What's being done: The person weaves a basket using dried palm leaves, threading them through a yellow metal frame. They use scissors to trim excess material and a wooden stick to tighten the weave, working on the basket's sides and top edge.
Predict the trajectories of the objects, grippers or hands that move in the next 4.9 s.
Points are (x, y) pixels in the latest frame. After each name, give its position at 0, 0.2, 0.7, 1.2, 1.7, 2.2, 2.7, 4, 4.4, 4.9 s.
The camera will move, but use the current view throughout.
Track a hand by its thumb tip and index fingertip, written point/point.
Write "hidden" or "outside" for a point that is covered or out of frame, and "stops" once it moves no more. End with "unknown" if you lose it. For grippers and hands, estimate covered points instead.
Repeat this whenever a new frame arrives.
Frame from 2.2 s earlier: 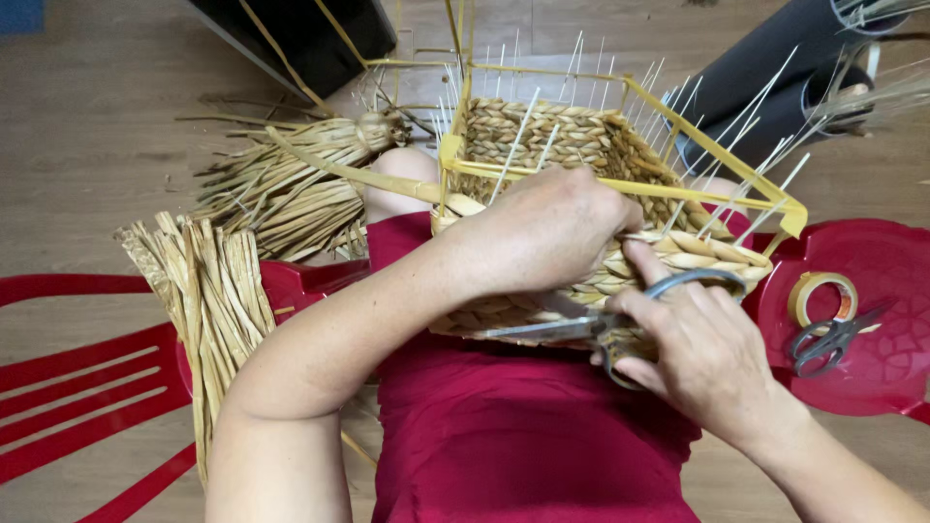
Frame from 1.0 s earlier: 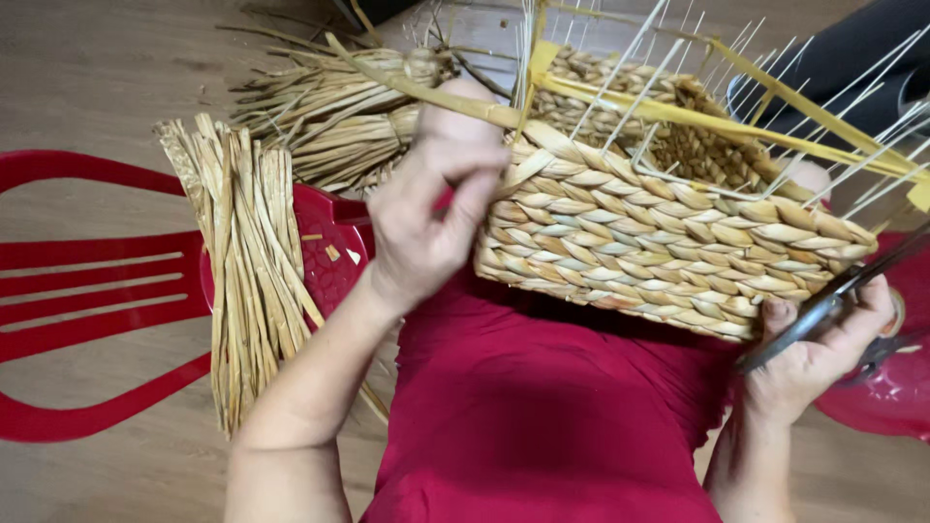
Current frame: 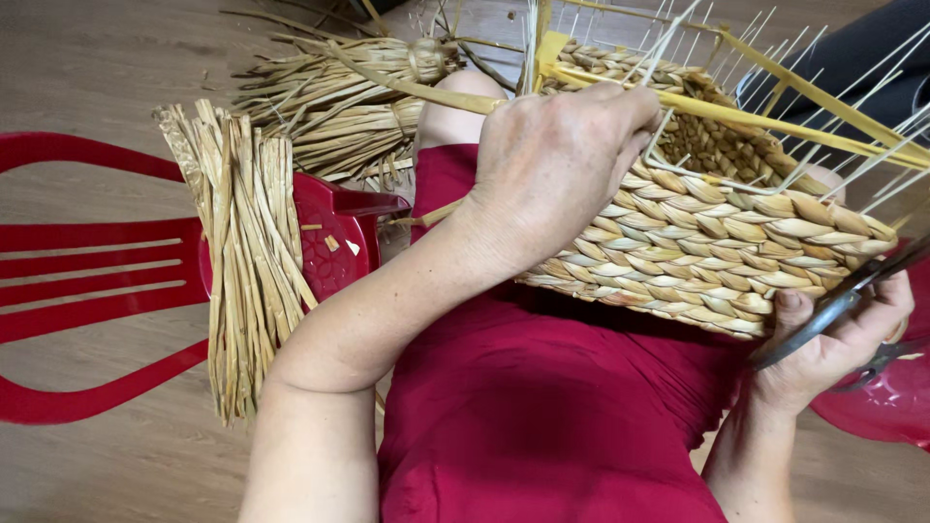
woven basket with yellow metal frame: (690, 189) (694, 189) (686, 196) (695, 189) (696, 192) (676, 194) (675, 197) (661, 169) (652, 176) (647, 163)
large scissors with blue-grey handles: (860, 283) (865, 280) (854, 291) (864, 284) (866, 286) (831, 294) (807, 284) (808, 293) (751, 291) (752, 289)
dried yellowish leaf strip: hidden hidden hidden hidden hidden hidden hidden hidden (192, 147) (107, 227)
left hand: (654, 131)/(641, 121) (650, 123)/(647, 124) (631, 153)/(621, 144) (654, 127)/(662, 113) (638, 163)/(648, 139) (658, 141)/(649, 128) (628, 148)/(630, 140) (215, 208)/(212, 208) (156, 119)/(166, 95) (86, 141)/(96, 134)
right hand: (788, 293)/(884, 256) (793, 295)/(891, 256) (784, 303)/(875, 260) (796, 289)/(892, 255) (796, 300)/(887, 258) (762, 335)/(864, 291) (746, 323)/(831, 275) (739, 319)/(780, 268) (713, 336)/(743, 278) (717, 337)/(741, 287)

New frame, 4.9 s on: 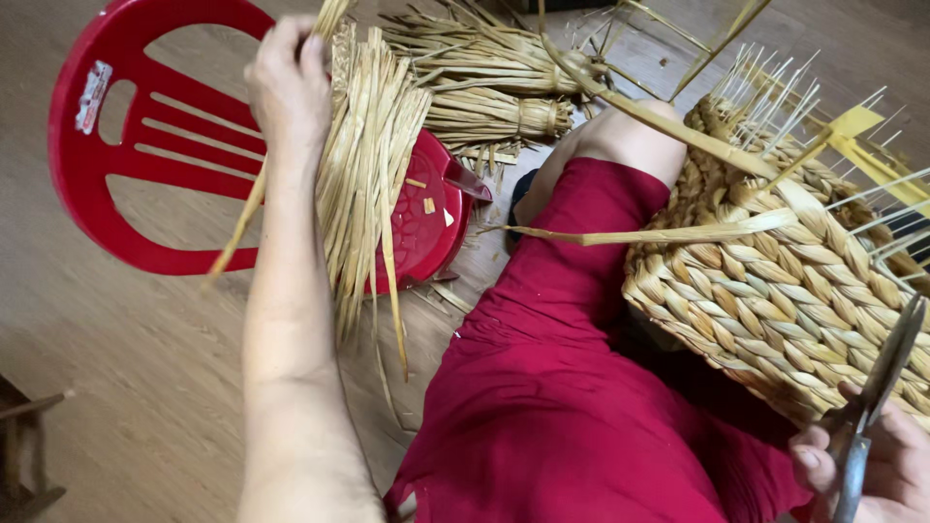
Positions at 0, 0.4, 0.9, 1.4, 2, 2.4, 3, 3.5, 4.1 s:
woven basket with yellow metal frame: (792, 254) (795, 256) (765, 240) (531, 219) (549, 214) (792, 114) outside (624, 249) (507, 274)
large scissors with blue-grey handles: (860, 421) (845, 408) (749, 384) (592, 301) (636, 330) outside outside outside (800, 343)
dried yellowish leaf strip: (288, 116) (318, 205) hidden hidden hidden hidden hidden hidden hidden
dried tan-brown leaf strip: hidden hidden hidden hidden (821, 191) (821, 191) (821, 191) (821, 191) (872, 352)
left hand: (310, 35)/(317, 33) (351, 158)/(347, 160) (306, 219)/(296, 209) (318, 283)/(298, 267) (441, 274)/(426, 232) (640, 133)/(666, 66) (795, 176)/(861, 129) (509, 233)/(531, 197) (370, 277)/(361, 220)
right hand: (800, 453)/(846, 414) (786, 435)/(836, 407) (706, 396)/(753, 330) (582, 361)/(595, 285) (615, 378)/(633, 295) outside outside (928, 352)/outside (795, 347)/(817, 339)

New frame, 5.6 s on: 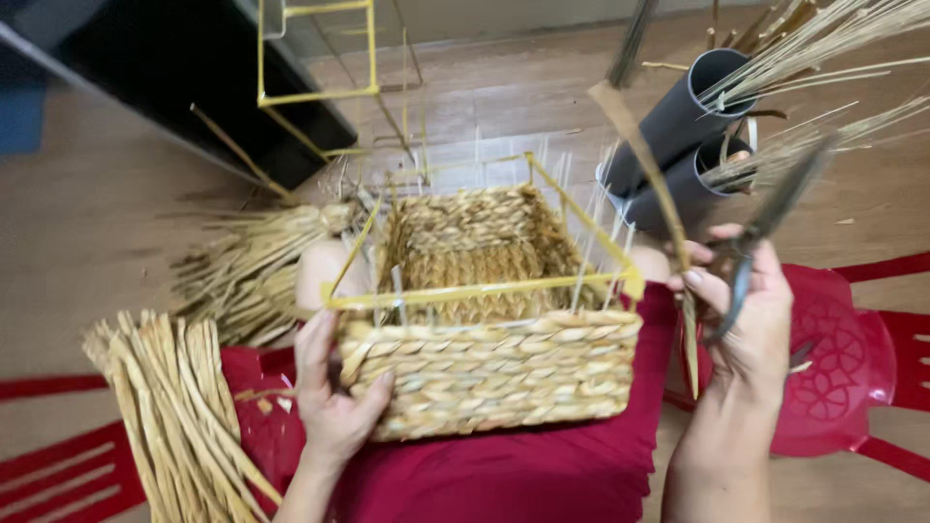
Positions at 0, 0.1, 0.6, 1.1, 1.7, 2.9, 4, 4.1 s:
woven basket with yellow metal frame: (487, 312) (503, 297) (488, 220) stops
large scissors with blue-grey handles: (751, 240) (790, 260) (682, 302) (768, 211) (788, 255) (719, 272) stops
dried tan-brown leaf strip: (668, 218) (713, 215) (598, 278) (514, 232) (487, 294) (465, 262) (476, 266) (492, 267)
left hand: (387, 372)/(330, 316) (409, 345)/(359, 280) (600, 309)/(600, 263) (524, 266)/(545, 253) (534, 288)/(573, 264) (438, 246)/(428, 228) (439, 250)/(423, 253) (428, 252)/(410, 256)
right hand: (689, 274)/(720, 230) (717, 286)/(756, 243) (632, 335)/(649, 286) (740, 210)/(773, 194) (811, 219)/(822, 204) (539, 241)/(560, 233) (490, 235)/(500, 223) (476, 240)/(485, 226)

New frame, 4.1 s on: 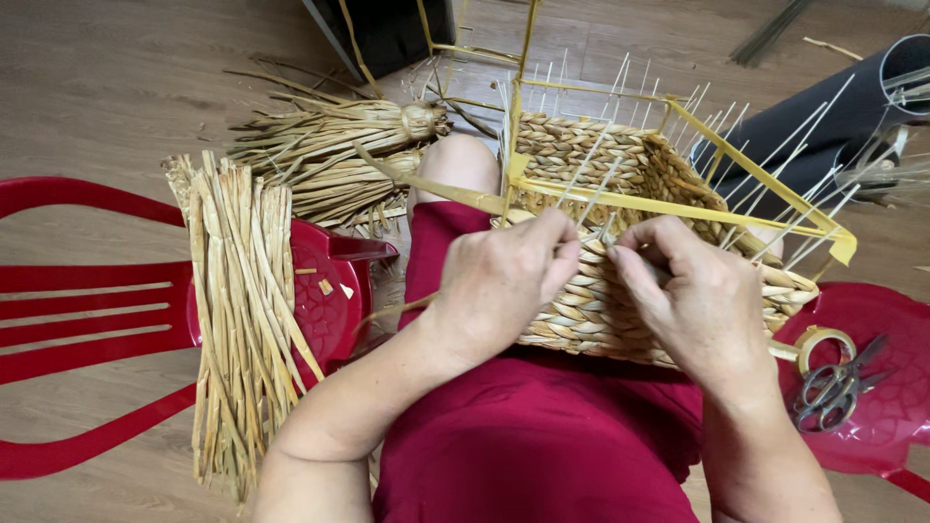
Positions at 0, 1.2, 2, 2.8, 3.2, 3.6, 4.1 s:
woven basket with yellow metal frame: (639, 240) (622, 232) (630, 222) (633, 223) (634, 226) (641, 226) (642, 223)
dried tan-brown leaf strip: (683, 288) (714, 336) (782, 104) (631, 276) (660, 268) (668, 112) (637, 114)
left hand: (580, 245)/(562, 242) (591, 234)/(604, 211) (598, 221)/(595, 210) (602, 224)/(599, 211) (602, 223)/(600, 209) (603, 224)/(604, 210) (586, 263)/(615, 226)
right hand: (620, 251)/(634, 241) (694, 272)/(672, 247) (901, 64)/(903, 40) (655, 225)/(659, 215) (700, 207)/(664, 159) (705, 35)/(694, 47) (625, 179)/(613, 180)

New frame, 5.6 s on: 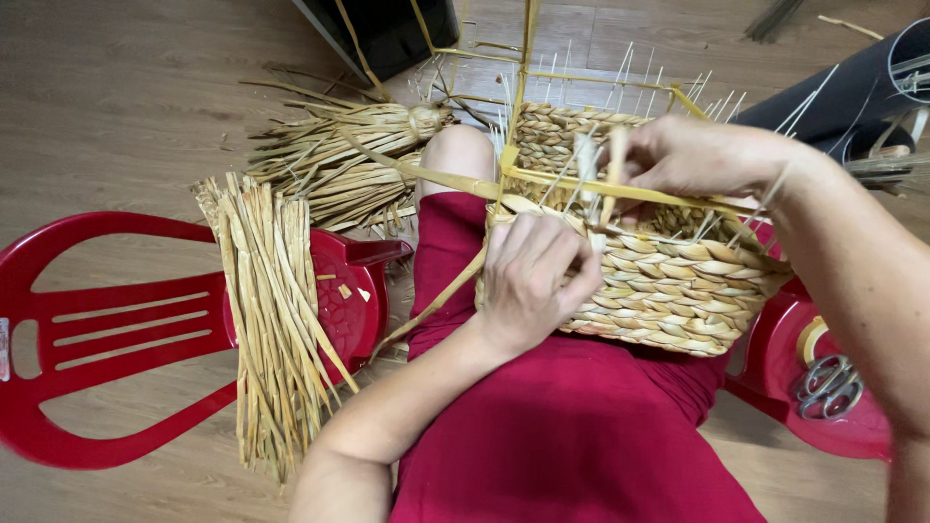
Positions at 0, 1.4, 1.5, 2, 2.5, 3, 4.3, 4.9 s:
dried tan-brown leaf strip: (613, 160) (529, 304) (522, 320) (544, 304) (769, 342) (748, 114) (660, 214) (643, 135)
left hand: (594, 258)/(579, 262) (474, 383)/(485, 370) (509, 347)/(530, 335) (531, 335)/(521, 333) (587, 240)/(578, 238) (607, 225)/(600, 210) (598, 220)/(585, 214) (585, 260)/(603, 231)
right hand: (620, 199)/(604, 182) (617, 237)/(624, 227) (614, 239)/(622, 230) (611, 248)/(618, 234) (669, 287)/(666, 280) (803, 82)/(796, 103) (701, 219)/(677, 175) (647, 173)/(634, 165)

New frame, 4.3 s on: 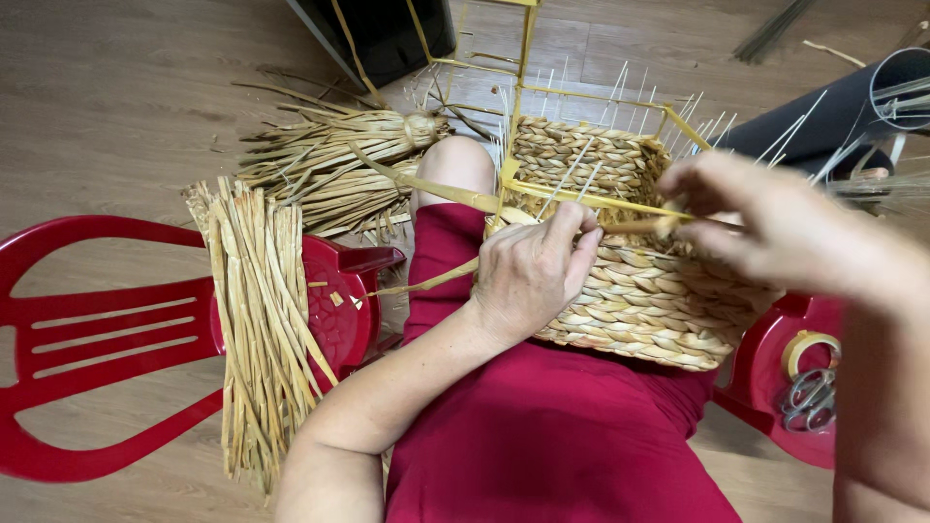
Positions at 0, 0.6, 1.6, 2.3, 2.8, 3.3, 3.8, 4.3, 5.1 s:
dried tan-brown leaf strip: (654, 227) (637, 149) (616, 167) (610, 181) (607, 261) (723, 353) (740, 135) (633, 258) (630, 170)
left hand: (595, 233)/(582, 227) (582, 271)/(600, 244) (586, 278)/(606, 254) (606, 260)/(597, 260) (582, 258)/(602, 227) (581, 253)/(605, 237) (606, 243)/(606, 227) (598, 239)/(594, 229) (602, 232)/(589, 222)
right hand: (693, 232)/(671, 190) (641, 186)/(628, 178) (615, 229)/(597, 223) (620, 208)/(597, 195) (622, 307)/(607, 270) (836, 380)/(839, 354) (837, 119)/(831, 83) (653, 234)/(646, 213) (651, 149)/(644, 119)

